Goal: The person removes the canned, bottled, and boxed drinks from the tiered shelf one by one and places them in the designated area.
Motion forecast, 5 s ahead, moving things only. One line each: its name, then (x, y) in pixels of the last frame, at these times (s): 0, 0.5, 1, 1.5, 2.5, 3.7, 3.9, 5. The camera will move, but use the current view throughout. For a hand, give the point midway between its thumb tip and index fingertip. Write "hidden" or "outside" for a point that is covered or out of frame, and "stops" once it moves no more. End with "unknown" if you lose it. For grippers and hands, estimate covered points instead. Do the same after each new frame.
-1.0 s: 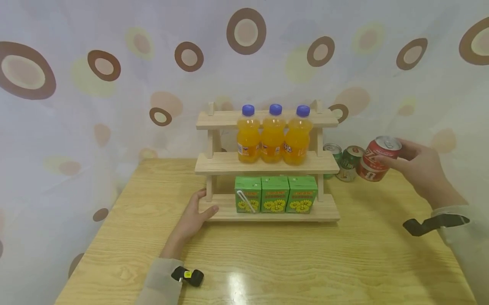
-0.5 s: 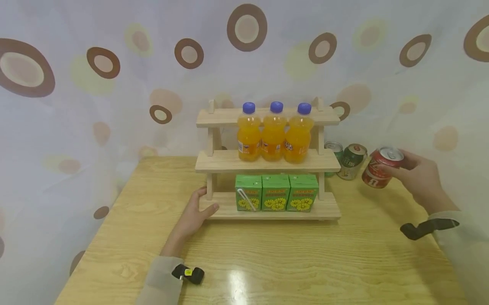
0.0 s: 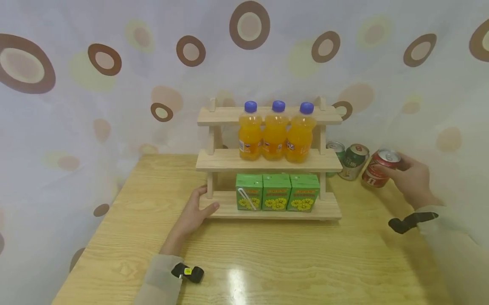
right hand: (384, 159) (381, 157) (376, 155) (388, 158) (388, 155) (353, 153) (345, 151) (320, 137)

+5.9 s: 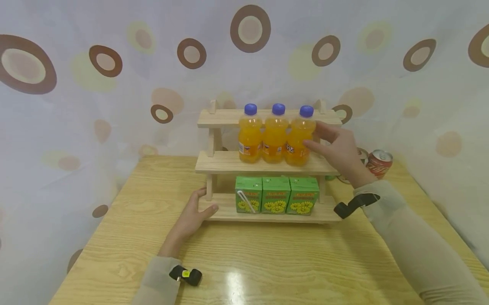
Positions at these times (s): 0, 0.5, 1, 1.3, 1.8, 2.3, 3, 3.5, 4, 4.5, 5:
orange soda bottle with blue cap: (300, 137) (300, 137) (303, 138) (313, 140) (334, 146) (356, 152) (370, 164) (358, 172) (347, 175) (343, 176) (342, 176)
right hand: (310, 132) (304, 128) (308, 126) (318, 128) (339, 134) (360, 138) (372, 152) (360, 162) (353, 163) stops

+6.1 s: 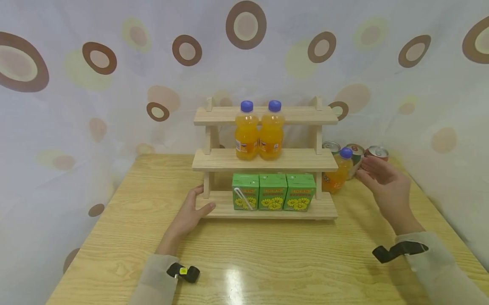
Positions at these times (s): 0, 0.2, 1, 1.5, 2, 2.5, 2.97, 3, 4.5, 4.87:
right hand: (362, 166) (359, 165) (331, 158) (319, 149) (307, 143) (298, 137) (291, 133) (291, 132) (274, 121) (280, 123)

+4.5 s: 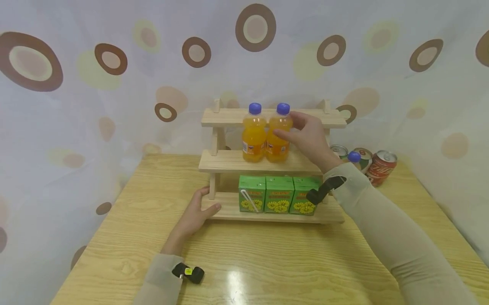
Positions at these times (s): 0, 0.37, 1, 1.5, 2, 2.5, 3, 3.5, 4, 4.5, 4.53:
orange soda bottle with blue cap: (279, 135) (283, 138) (306, 141) (325, 143) (346, 148) (367, 158) (377, 168) (380, 178) (380, 180) (373, 181) (373, 181)
right hand: (282, 123) (287, 125) (312, 127) (331, 130) (350, 135) (370, 145) (381, 156) (388, 165) (389, 168) (383, 168) (382, 168)

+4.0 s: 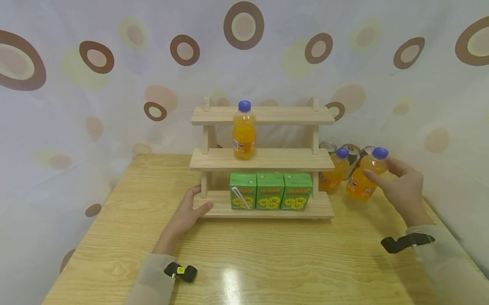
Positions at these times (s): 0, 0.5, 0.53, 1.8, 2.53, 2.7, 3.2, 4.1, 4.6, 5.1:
orange soda bottle with blue cap: (367, 175) (360, 176) (360, 175) (357, 172) stops
right hand: (375, 163) (370, 163) (370, 163) (365, 163) (372, 166) (376, 168) (380, 168) (363, 164) (341, 160) (322, 150)

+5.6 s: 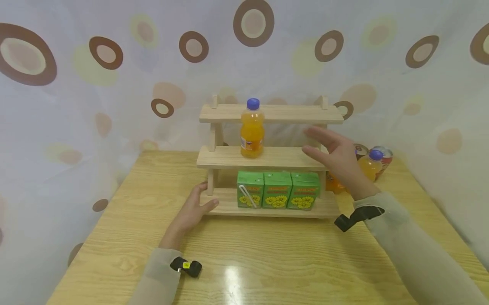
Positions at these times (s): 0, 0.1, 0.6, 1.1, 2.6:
right hand: (308, 139) (305, 138) (288, 132) (275, 125) (258, 119)

